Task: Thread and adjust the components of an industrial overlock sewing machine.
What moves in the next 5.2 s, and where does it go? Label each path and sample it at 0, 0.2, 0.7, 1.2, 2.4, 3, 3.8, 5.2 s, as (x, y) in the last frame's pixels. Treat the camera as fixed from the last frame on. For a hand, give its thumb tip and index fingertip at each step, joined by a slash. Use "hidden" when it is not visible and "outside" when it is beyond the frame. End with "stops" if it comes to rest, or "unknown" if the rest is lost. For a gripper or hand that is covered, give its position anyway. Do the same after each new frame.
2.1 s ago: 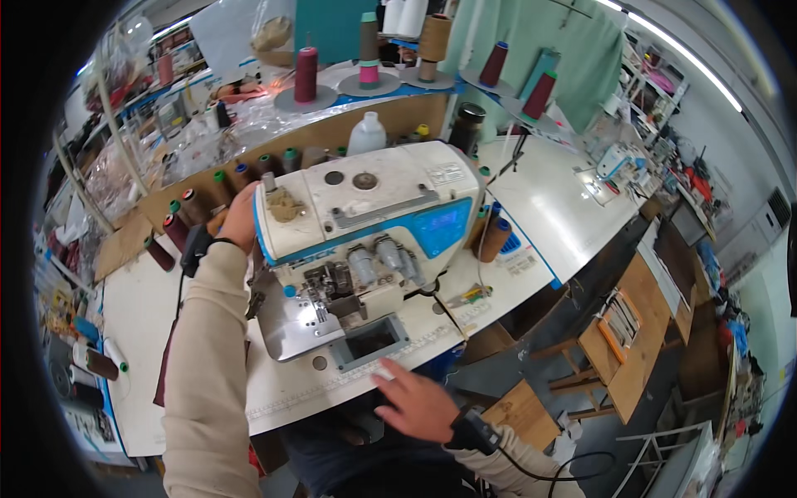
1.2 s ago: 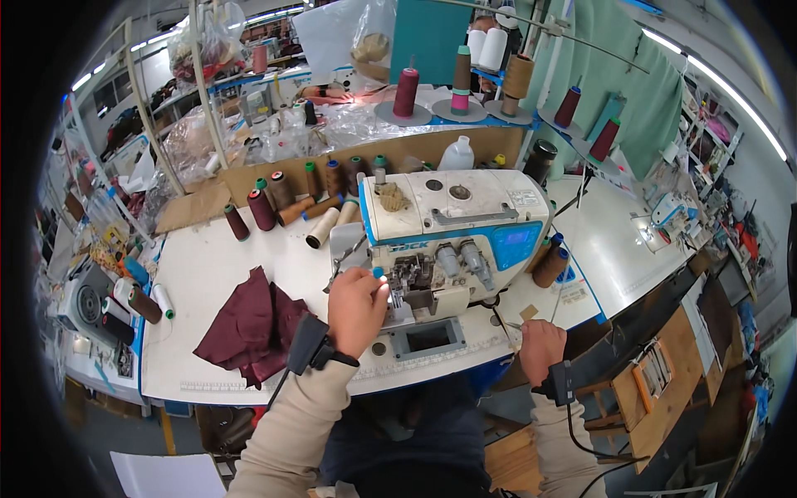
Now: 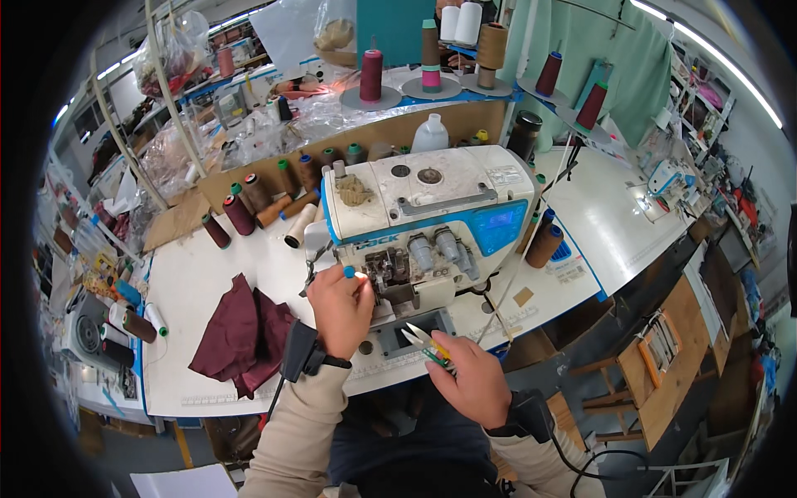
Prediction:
yellow-green thread snips: (430, 346) (405, 320) (377, 293) (376, 293) hidden hidden hidden hidden
left hand: (364, 284)/(362, 281) (363, 285)/(362, 284) (369, 291)/(364, 286) (369, 291)/(364, 286) (366, 290)/(363, 289) (368, 288)/(364, 287) (374, 286)/(372, 283) (296, 408)/(291, 392)
right hand: (433, 365)/(436, 335) (420, 335)/(419, 315) (392, 312)/(392, 295) (392, 313)/(392, 299) (441, 299)/(441, 269) (402, 264)/(411, 252) (414, 248)/(419, 247) (413, 248)/(418, 248)

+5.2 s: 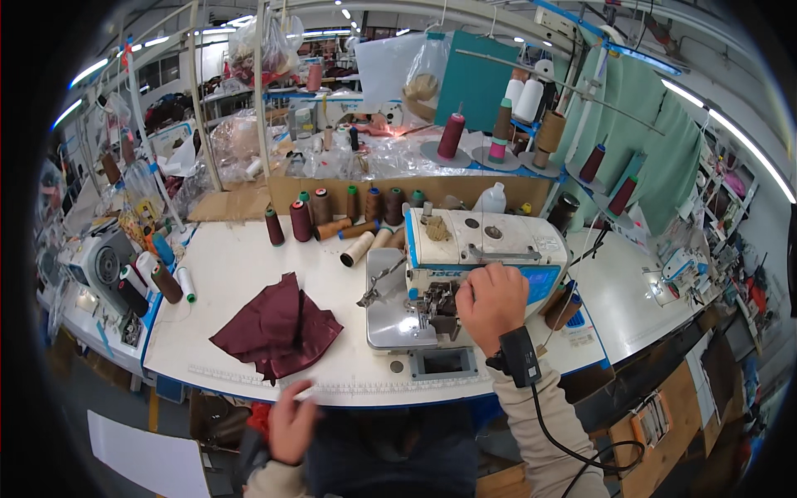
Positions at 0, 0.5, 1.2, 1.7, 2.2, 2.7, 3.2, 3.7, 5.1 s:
thin thread strand: hidden hidden hidden hidden hidden hidden hidden (293, 323) (313, 362)
left hand: (313, 405)/(312, 390) outside (384, 334)/(386, 323) (410, 310)/(406, 304) (406, 308)/(399, 305) unknown
right hand: (470, 285)/(474, 285) (468, 288)/(472, 287) (493, 323)/(498, 304) (509, 326)/(520, 303) (494, 318)/(506, 294) stops

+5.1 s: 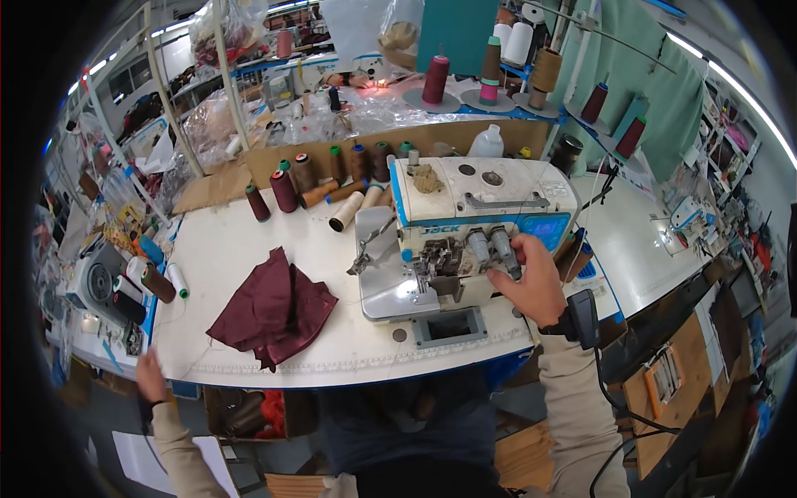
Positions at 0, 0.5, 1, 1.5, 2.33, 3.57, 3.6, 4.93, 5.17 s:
yellow-green thread snips: hidden hidden hidden hidden (529, 299) (374, 328) (373, 328) (539, 310) (523, 305)
maroon satin fabric: (273, 309) (273, 309) (273, 309) (273, 309) (273, 309) (273, 309) (273, 309) (263, 313) (267, 324)
thin thread strand: (311, 339) (289, 332) (265, 325) (345, 312) (234, 360) (354, 337) (352, 334) hidden hidden
left hand: (145, 354)/(148, 363) (346, 254)/(328, 271) (171, 325)/(169, 335) (222, 324)/(224, 329) (213, 355)/(212, 374) (349, 349)/(349, 352) (344, 346)/(345, 352) (262, 335)/(263, 328) (247, 355)/(244, 353)
right hand: (490, 273)/(509, 246) (491, 274)/(511, 245) (492, 277)/(512, 249) (496, 276)/(514, 246) (530, 304)/(536, 292) (379, 336)/(373, 309) (379, 338)/(372, 312) (545, 321)/(545, 303) (533, 322)/(532, 301)

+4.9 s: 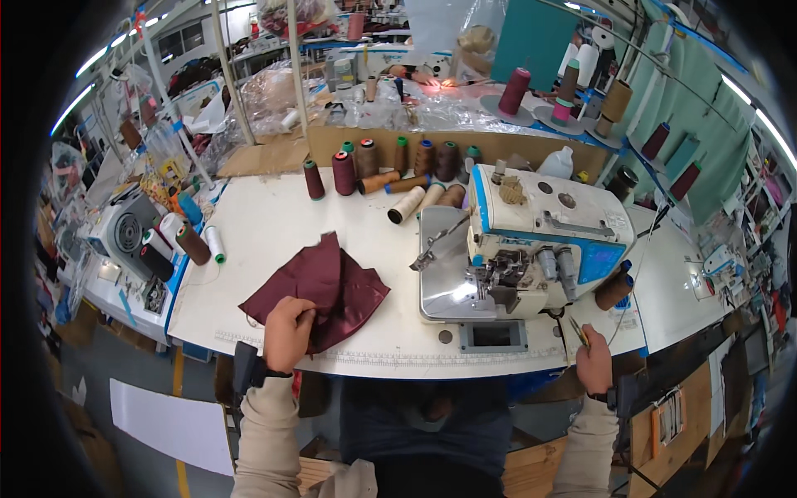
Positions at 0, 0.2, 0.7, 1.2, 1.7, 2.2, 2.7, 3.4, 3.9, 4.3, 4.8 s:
yellow-green thread snips: (580, 334) (565, 327) (574, 336) (574, 336) (574, 336) (574, 336) (574, 336) (574, 336) (560, 330) (564, 336) (439, 410)
thin thread strand: hidden hidden hidden hidden (445, 455) (449, 445) (452, 436) (460, 409) hidden hidden hidden
left hand: (310, 312)/(312, 306) (290, 330)/(287, 328) (286, 404)/(286, 403) (273, 439)/(265, 421) (406, 459)/(413, 461) (454, 446)/(446, 460) (450, 450)/(450, 426) (447, 424)/(451, 408) (427, 389)/(423, 361) (406, 402)/(410, 401) (408, 413)/(410, 413)
right hand: (584, 345)/(587, 328) (571, 345)/(574, 324) (543, 384)/(558, 348) (455, 478)/(444, 479) (472, 461)/(466, 460) (440, 474)/(435, 421) (456, 446)/(453, 439) (474, 407)/(473, 400) (550, 342)/(557, 325) (569, 344)/(569, 337) (444, 421)/(445, 406)

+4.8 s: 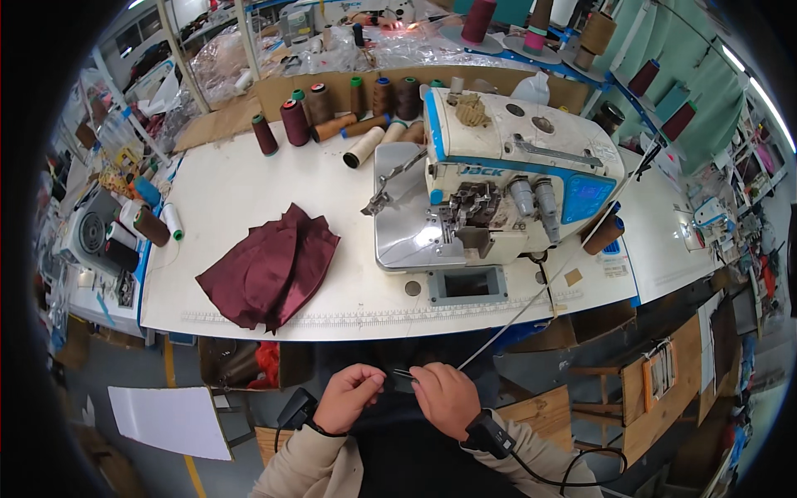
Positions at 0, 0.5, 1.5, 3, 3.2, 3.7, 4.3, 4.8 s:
yellow-green thread snips: (406, 375) (403, 367) (408, 370) (562, 277) stops
thin thread strand: hidden hidden (402, 373) hidden (450, 375) (418, 426) (456, 390) hidden
left hand: (379, 377)/(382, 377) (375, 367)/(376, 358) (399, 375)/(401, 377) (454, 435)/(456, 423) (325, 374)/(340, 383) (354, 399)/(380, 410) (435, 394)/(449, 393) (454, 411)/(467, 403)
right hand: (418, 384)/(416, 368) (418, 376)/(413, 362) (424, 380)/(420, 367) (512, 411)/(517, 404) (548, 369)/(549, 370) (451, 428)/(438, 432) (467, 406)/(455, 400) (444, 404)/(440, 382)

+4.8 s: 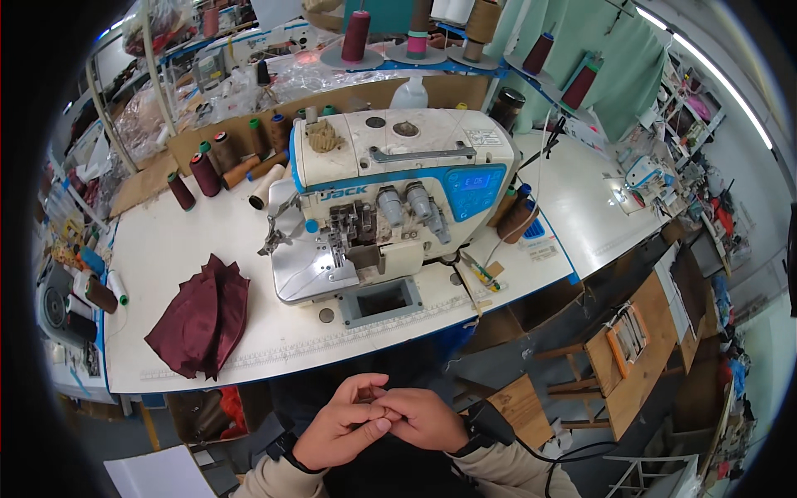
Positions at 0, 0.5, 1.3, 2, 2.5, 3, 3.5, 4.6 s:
metal tweezers: (533, 158) (533, 158) (533, 158) (592, 241) (439, 435) (325, 380) (380, 396) (491, 394)
left hand: (386, 426)/(397, 415) (324, 391)/(323, 377) (322, 357)/(315, 339) (324, 354)/(317, 337) (363, 317)/(370, 309) (339, 400)/(339, 390) (323, 388)/(336, 387) (334, 366)/(342, 366)
right hand: (381, 419)/(371, 399) (416, 303)/(409, 288) (564, 165)/(569, 145) (604, 277)/(602, 280) (444, 412)/(443, 413) (346, 386)/(338, 373) (370, 409)/(364, 402) (460, 394)/(447, 376)

